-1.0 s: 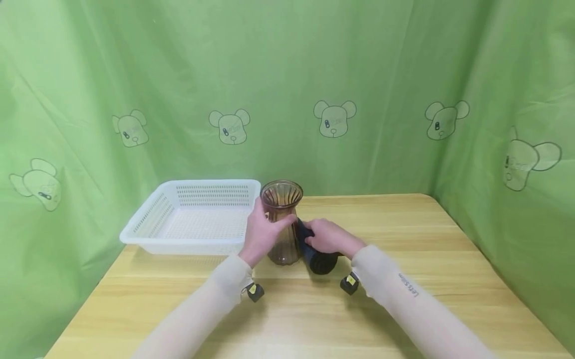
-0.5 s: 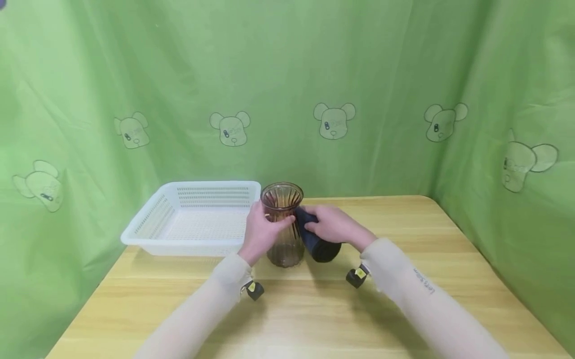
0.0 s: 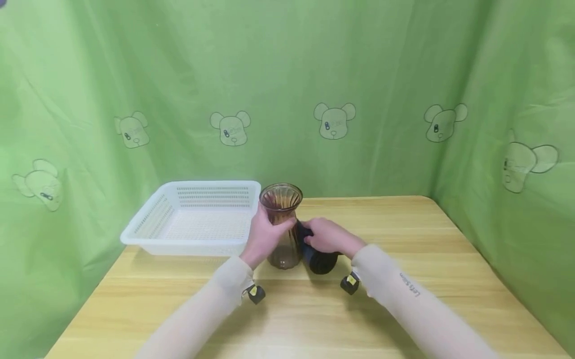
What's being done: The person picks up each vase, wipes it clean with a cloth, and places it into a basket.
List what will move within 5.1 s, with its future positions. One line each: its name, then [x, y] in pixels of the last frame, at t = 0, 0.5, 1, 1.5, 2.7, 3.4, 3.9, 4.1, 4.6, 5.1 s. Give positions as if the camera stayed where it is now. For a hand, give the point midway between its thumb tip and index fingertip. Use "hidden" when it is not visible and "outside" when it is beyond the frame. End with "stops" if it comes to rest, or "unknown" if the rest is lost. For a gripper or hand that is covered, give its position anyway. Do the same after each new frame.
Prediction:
rolled dark cloth: [315, 250] [317, 246] [316, 242] [317, 255] [318, 250] [320, 250] [321, 244] [320, 234] [319, 252] [320, 243]
right hand: [315, 229] [314, 225] [314, 220] [317, 234] [315, 227] [316, 228] [317, 224] [317, 214] [316, 229] [315, 221]

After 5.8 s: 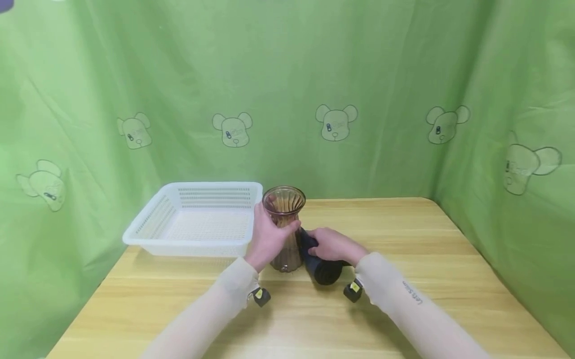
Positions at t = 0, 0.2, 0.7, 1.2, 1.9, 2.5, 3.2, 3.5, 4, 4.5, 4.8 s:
rolled dark cloth: [320, 260] [319, 257] [316, 235] [317, 259] [318, 240] [318, 258] [318, 242] [318, 259] [320, 237] [318, 253] [320, 257]
right hand: [317, 239] [317, 237] [314, 213] [315, 237] [316, 220] [316, 236] [316, 221] [317, 237] [318, 218] [317, 230] [318, 234]

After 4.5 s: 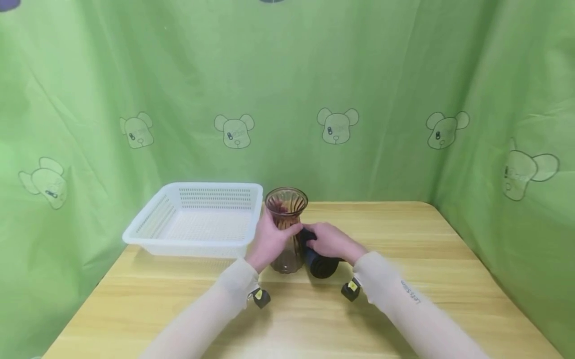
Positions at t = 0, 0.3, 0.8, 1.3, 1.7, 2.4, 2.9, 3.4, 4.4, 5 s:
rolled dark cloth: [318, 255] [319, 259] [319, 236] [319, 258] [319, 239] [320, 259] [320, 239] [320, 257] [316, 259] [317, 234]
right hand: [317, 232] [318, 236] [317, 216] [318, 234] [317, 217] [319, 235] [319, 215] [320, 234] [319, 235] [315, 211]

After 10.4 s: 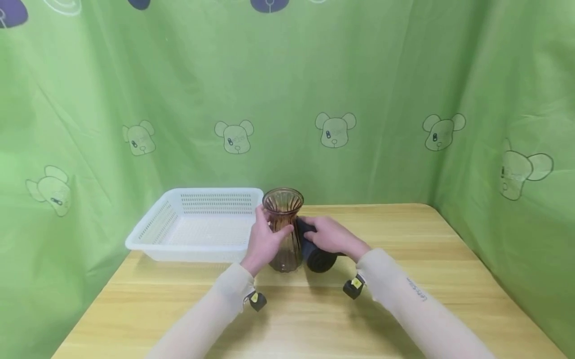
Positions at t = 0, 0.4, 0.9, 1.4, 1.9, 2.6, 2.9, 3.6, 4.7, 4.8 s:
rolled dark cloth: [315, 248] [316, 249] [319, 259] [316, 244] [317, 263] [315, 247] [316, 262] [315, 241] [314, 239] [315, 244]
right hand: [314, 224] [316, 226] [318, 236] [316, 221] [317, 239] [314, 226] [316, 240] [315, 222] [315, 217] [315, 222]

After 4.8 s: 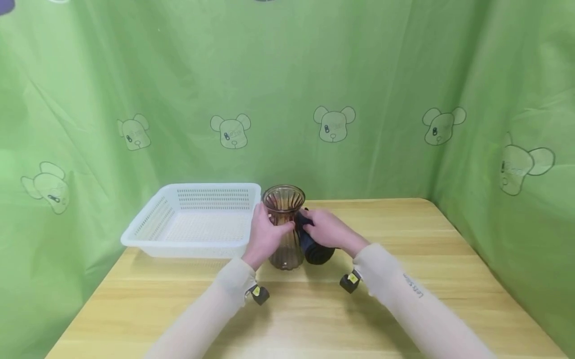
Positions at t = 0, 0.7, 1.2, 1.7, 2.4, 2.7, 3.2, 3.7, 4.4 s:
rolled dark cloth: [314, 240] [314, 240] [316, 251] [315, 248] [316, 251] [316, 256] [315, 234] [317, 257] [314, 241]
right hand: [314, 218] [313, 217] [315, 227] [314, 223] [316, 228] [317, 232] [315, 212] [317, 234] [314, 217]

